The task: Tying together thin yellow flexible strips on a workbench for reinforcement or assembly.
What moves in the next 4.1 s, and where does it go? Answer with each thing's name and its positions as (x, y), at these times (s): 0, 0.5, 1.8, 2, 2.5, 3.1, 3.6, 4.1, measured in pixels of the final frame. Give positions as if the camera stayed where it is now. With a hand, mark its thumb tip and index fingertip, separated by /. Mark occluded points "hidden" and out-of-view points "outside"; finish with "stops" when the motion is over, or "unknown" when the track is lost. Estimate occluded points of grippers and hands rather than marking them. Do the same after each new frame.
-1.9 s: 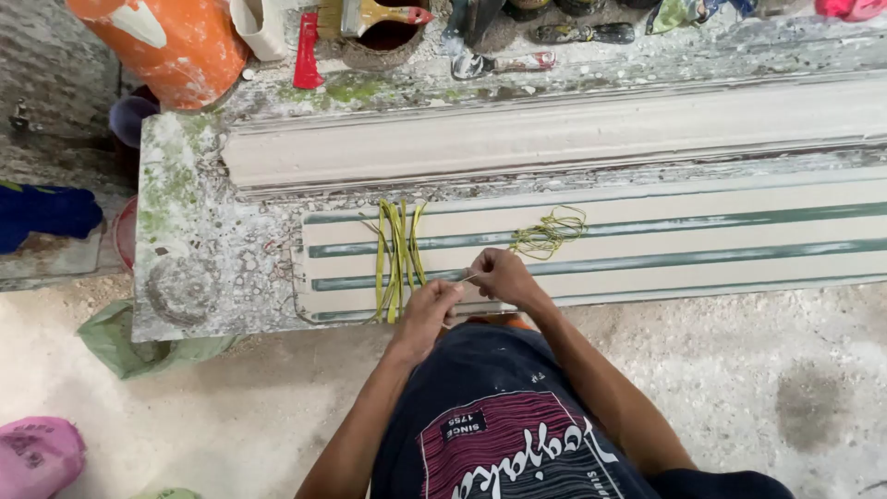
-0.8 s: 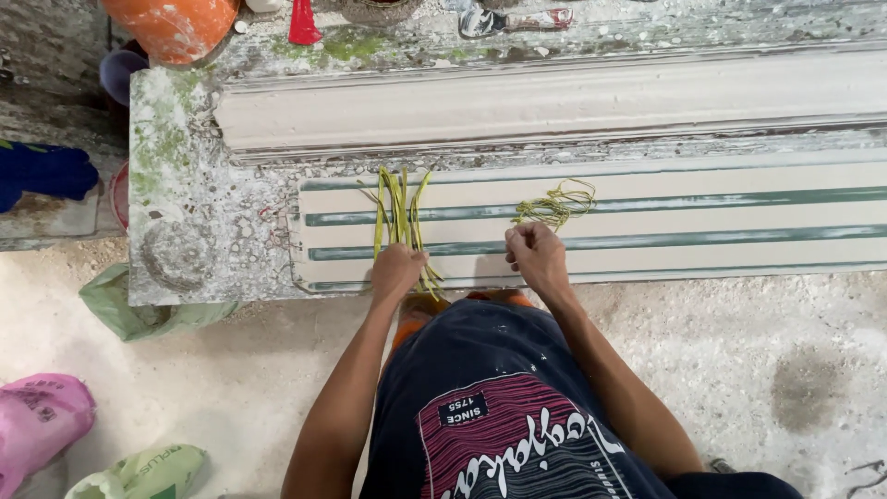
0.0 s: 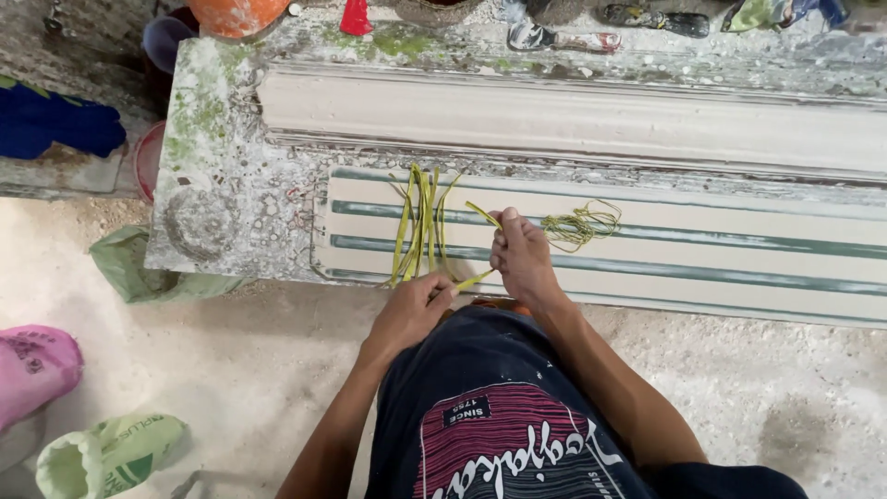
thin yellow strip: (484, 274) (473, 271) (460, 253) (459, 265) (466, 268) (464, 257) (463, 265) (454, 267)
left hand: (450, 292)/(453, 293) (455, 261)/(453, 260) (453, 246)/(456, 262) (457, 258)/(451, 265) (462, 258)/(439, 244) (450, 252)/(457, 241) (459, 263)/(464, 267) (451, 259)/(449, 258)
right hand: (511, 206)/(489, 217) (506, 232)/(490, 250) (463, 273)/(465, 266) (466, 267)/(468, 256) (473, 270)/(472, 264) (479, 254)/(481, 257) (475, 257)/(472, 255) (463, 269)/(475, 272)

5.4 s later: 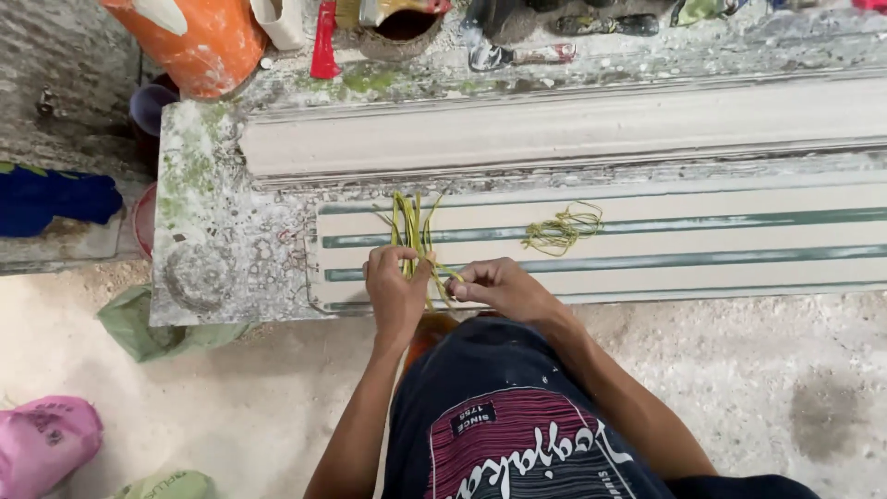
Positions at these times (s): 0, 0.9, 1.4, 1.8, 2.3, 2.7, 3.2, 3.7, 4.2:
thin yellow strip: (443, 269) (450, 262) (468, 270) (444, 271) (460, 292) (365, 330) (343, 365) (311, 342) (262, 323)
left hand: (430, 257)/(415, 259) (434, 272)/(434, 280) (474, 285)/(472, 295) (423, 259)/(420, 259) (469, 301)/(460, 310) (340, 355)/(341, 354) (331, 394)/(347, 386) (299, 369)/(318, 363) (227, 321)/(250, 332)
right hand: (452, 292)/(455, 296) (462, 261)/(459, 265) (466, 246)/(487, 260) (456, 280)/(474, 288) (455, 265)/(465, 268) (386, 314)/(402, 309) (339, 350)/(355, 343) (310, 345)/(322, 326) (287, 306)/(286, 317)

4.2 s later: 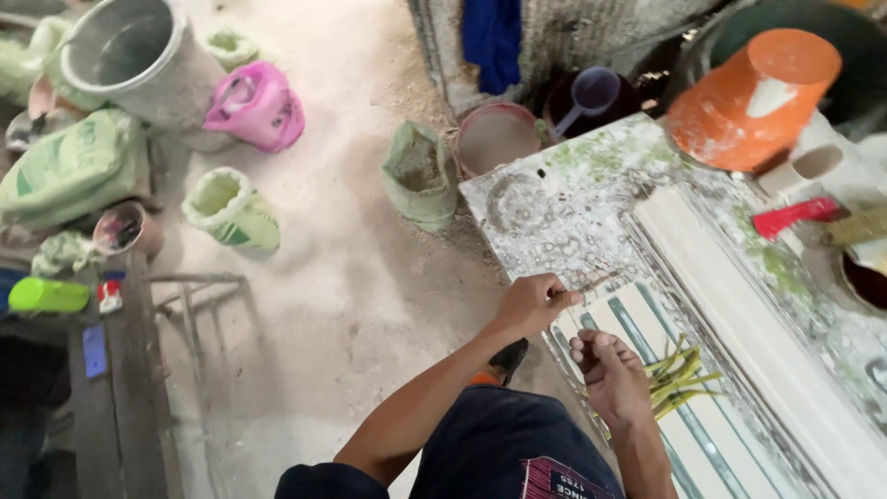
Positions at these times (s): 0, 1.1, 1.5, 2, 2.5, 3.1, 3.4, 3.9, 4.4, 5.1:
thin yellow strip: hidden (669, 402) (667, 400) (716, 453) (731, 470) outside (716, 493) (699, 490) outside outside
left hand: (581, 297)/(554, 305) (634, 361)/(627, 360) (618, 376)/(611, 372) (696, 472)/(681, 444) (679, 444)/(668, 445) outside outside/(667, 496) outside outside outside
right hand: (603, 337)/(585, 335) (674, 407)/(670, 414) (666, 402)/(663, 408) (704, 451)/(697, 456) (741, 469)/(730, 480) outside/(796, 495) (765, 491)/(741, 479) (705, 498)/(686, 493) outside outside

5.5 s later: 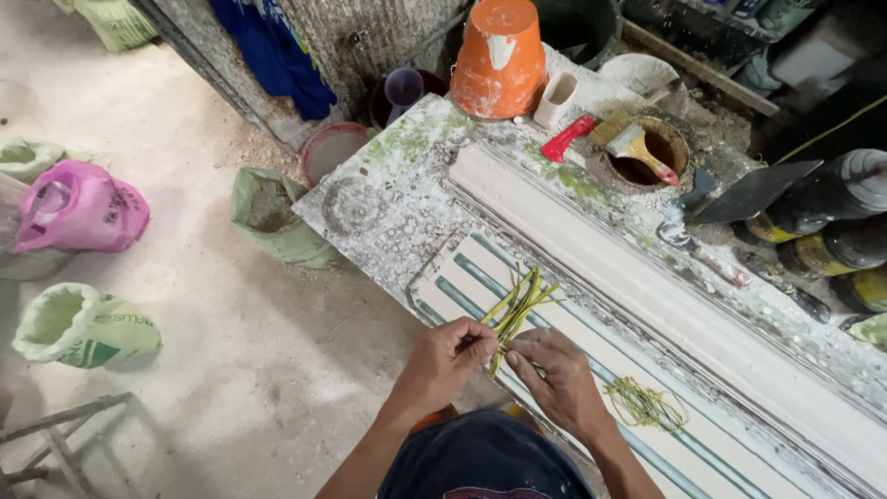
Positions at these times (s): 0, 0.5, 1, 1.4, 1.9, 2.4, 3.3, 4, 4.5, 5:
thin yellow strip: (502, 349) (489, 339) (459, 331) (467, 342) (480, 323) (468, 328) (490, 327) (468, 311) (476, 293) (468, 320)
left hand: (492, 350)/(495, 347) (476, 336)/(472, 342) (445, 327)/(445, 334) (452, 335)/(448, 344) (467, 317)/(452, 317) (463, 339)/(449, 320) (482, 344)/(483, 343) (459, 300)/(462, 303) (481, 325)/(474, 327) (448, 309)/(430, 303)
right hand: (509, 358)/(504, 354) (506, 351)/(508, 341) (467, 353)/(460, 340) (468, 341)/(460, 341) (479, 324)/(482, 324) (477, 328)/(476, 324) (503, 337)/(499, 335) (488, 338)/(464, 324) (462, 299)/(477, 280) (488, 328)/(475, 328)

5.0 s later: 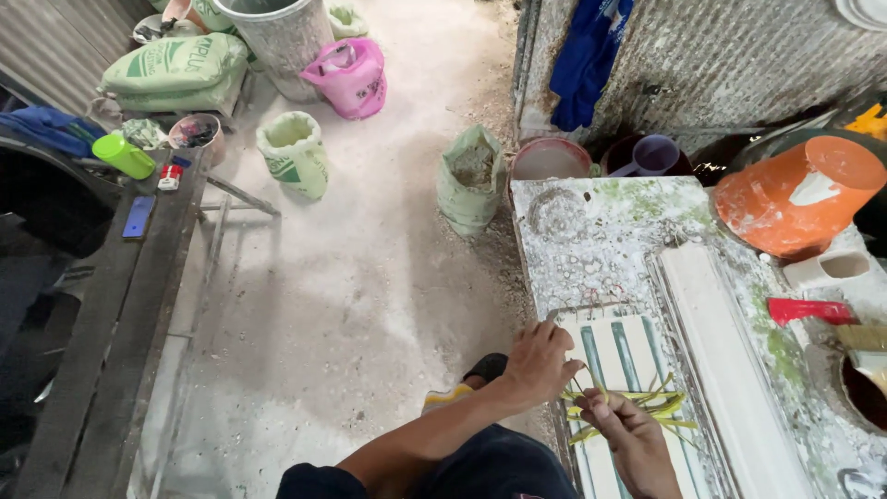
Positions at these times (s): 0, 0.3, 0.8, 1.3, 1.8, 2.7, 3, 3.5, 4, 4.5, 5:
thin yellow strip: (589, 388) (619, 400) (638, 433) (642, 451) (646, 476) outside outside outside hidden hidden hidden
wide yellow strip: hidden hidden hidden hidden hidden hidden hidden hidden (620, 409) (649, 400) (684, 367)
left hand: (579, 365)/(566, 348) (611, 417)/(598, 418) (627, 453)/(602, 451) (635, 457)/(626, 466) (646, 454)/(634, 450) (648, 498)/(638, 497) outside (620, 424)/(615, 415) (613, 385)/(617, 375) (643, 393)/(639, 396) (692, 364)/(670, 363)
right hand: (602, 409)/(588, 399) (615, 402)/(612, 401) (631, 418)/(633, 450) (639, 453)/(638, 480) (641, 498)/outside outside outside outside (604, 410)/(595, 424) (625, 402)/(610, 405) (692, 373)/(690, 380)

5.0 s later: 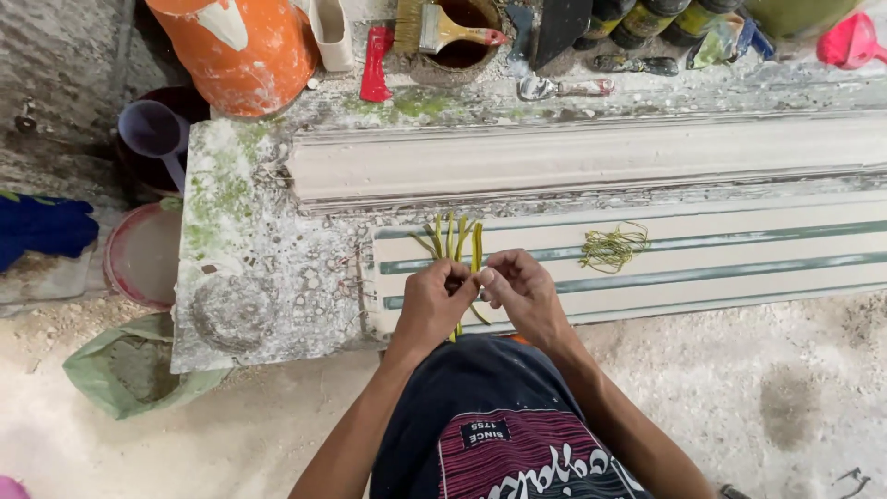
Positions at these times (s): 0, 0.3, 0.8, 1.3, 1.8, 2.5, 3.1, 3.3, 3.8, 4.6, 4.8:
wide yellow strip: (477, 273) (475, 295) (483, 303) (483, 309) (487, 311) (487, 307) (485, 311) (488, 308) (485, 301) (567, 264) (515, 285)
narrow yellow strip piece: hidden hidden hidden hidden hidden hidden hidden hidden hidden (286, 242) (445, 253)
left hand: (477, 273)/(471, 283) (478, 280)/(479, 296) (473, 283)/(479, 287) (483, 293)/(474, 301) (479, 291)/(472, 303) (480, 282)/(479, 298) (483, 281)/(477, 292) (479, 280)/(478, 287) (479, 281)/(477, 280) (270, 203)/(278, 225) (478, 265)/(476, 256)
right hand: (485, 271)/(486, 262) (491, 264)/(486, 278) (490, 282)/(491, 298) (475, 301)/(485, 288) (476, 304)/(488, 293) (493, 286)/(487, 285) (488, 284)/(491, 289) (492, 281)/(494, 290) (487, 281)/(487, 294) (587, 244)/(581, 244) (525, 264)/(518, 260)

